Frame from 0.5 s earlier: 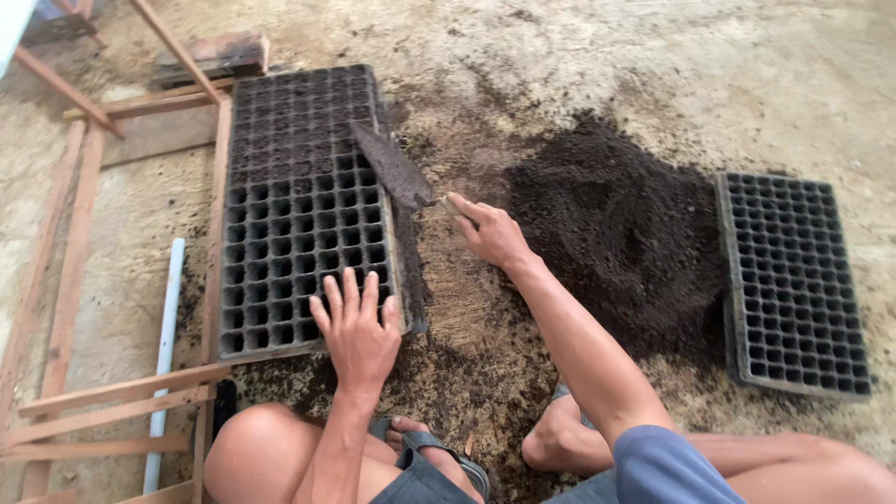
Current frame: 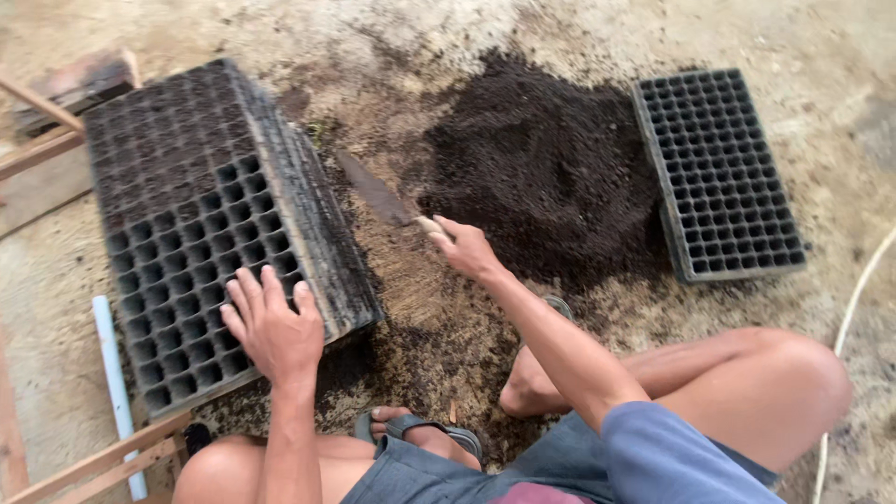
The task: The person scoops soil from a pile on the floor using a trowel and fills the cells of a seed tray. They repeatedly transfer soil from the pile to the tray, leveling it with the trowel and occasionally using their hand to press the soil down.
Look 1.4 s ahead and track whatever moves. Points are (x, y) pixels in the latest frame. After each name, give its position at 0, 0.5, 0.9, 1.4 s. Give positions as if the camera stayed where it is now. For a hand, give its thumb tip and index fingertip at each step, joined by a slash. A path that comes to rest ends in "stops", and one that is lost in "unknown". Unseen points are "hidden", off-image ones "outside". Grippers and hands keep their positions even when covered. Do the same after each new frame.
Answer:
metal trowel with a pale handle: (384, 196) (478, 216) (521, 184) (598, 206)
right hand: (434, 235)/(433, 216) (502, 249)/(505, 256) (534, 214)/(535, 235) (575, 247)/(582, 247)

